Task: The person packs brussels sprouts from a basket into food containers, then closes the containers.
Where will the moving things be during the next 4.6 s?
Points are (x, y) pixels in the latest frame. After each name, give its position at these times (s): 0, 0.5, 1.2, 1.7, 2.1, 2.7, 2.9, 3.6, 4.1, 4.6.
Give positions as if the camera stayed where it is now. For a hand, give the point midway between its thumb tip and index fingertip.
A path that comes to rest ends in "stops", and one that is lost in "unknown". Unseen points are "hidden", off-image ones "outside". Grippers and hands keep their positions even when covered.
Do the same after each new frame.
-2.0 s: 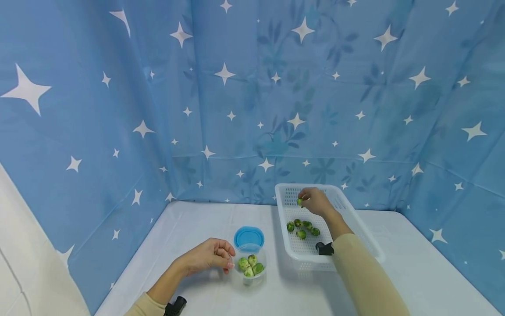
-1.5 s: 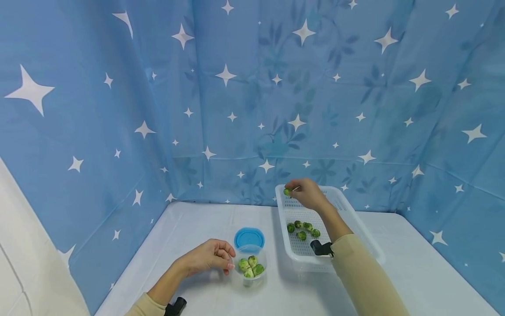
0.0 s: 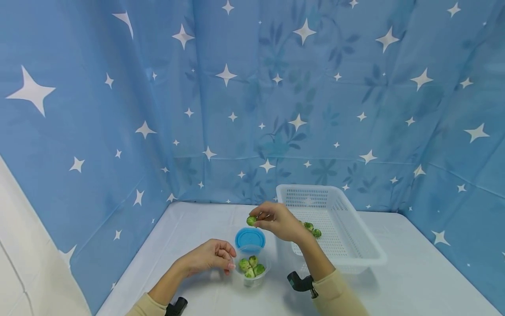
light green brussels sprout: (252, 220) (249, 233) (243, 257) (243, 262) (241, 267) stops
right hand: (256, 221) (253, 234) (247, 258) (246, 263) (245, 267) (245, 271) (245, 271) (246, 258) (248, 236) (256, 214)

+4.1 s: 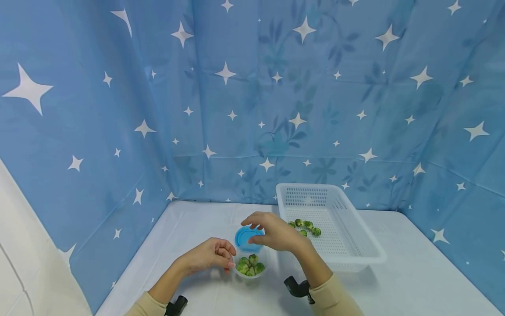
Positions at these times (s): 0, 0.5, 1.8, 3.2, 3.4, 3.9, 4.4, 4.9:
right hand: (247, 235) (256, 213) (292, 200) (301, 224) (302, 226) (303, 227) (301, 225) (300, 220)

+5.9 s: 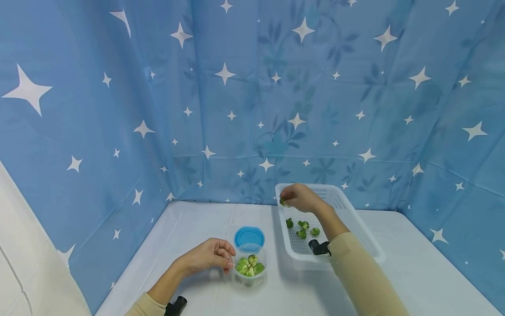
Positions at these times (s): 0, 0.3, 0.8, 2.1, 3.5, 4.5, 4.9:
dark green brussels sprout: (282, 202) (277, 201) (265, 206) (252, 232) (241, 254) (239, 261) (239, 261)
right hand: (286, 202) (279, 201) (268, 207) (255, 234) (243, 257) (244, 261) (244, 261)

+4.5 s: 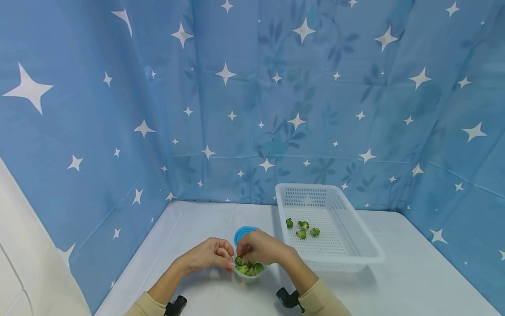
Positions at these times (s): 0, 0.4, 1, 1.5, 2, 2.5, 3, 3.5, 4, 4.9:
right hand: (244, 261) (244, 261) (244, 262) (244, 244) (248, 221) (261, 204) (278, 192) (294, 186) (296, 194) (301, 210)

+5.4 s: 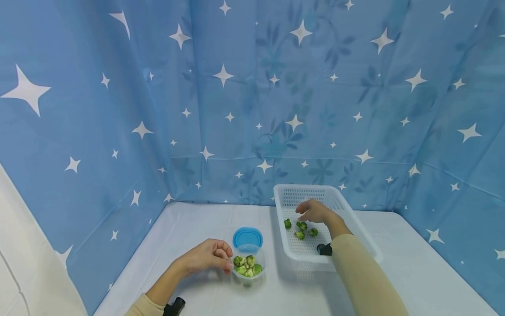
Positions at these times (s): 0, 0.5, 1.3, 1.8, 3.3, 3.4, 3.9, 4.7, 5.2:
green brussels sprout with pale stem: (302, 226) (302, 226) (302, 226) (303, 227) (300, 221) (300, 220) (297, 216) (280, 199) (262, 207)
right hand: (301, 216) (304, 223) (306, 228) (305, 227) (302, 220) (301, 219) (299, 217) (282, 200) (264, 208)

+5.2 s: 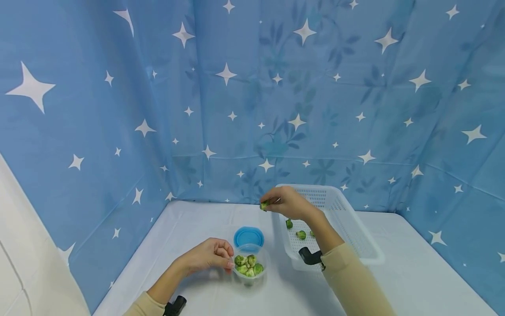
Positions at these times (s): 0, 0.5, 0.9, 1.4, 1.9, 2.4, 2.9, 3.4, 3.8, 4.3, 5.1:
green brussels sprout with pale stem: (264, 206) (256, 217) (254, 226) (255, 233) (255, 241) (256, 247) (255, 253) (255, 257) stops
right hand: (266, 207) (258, 219) (256, 228) (256, 236) (257, 243) (258, 250) (258, 255) (258, 259) (258, 261) (258, 260) (258, 256)

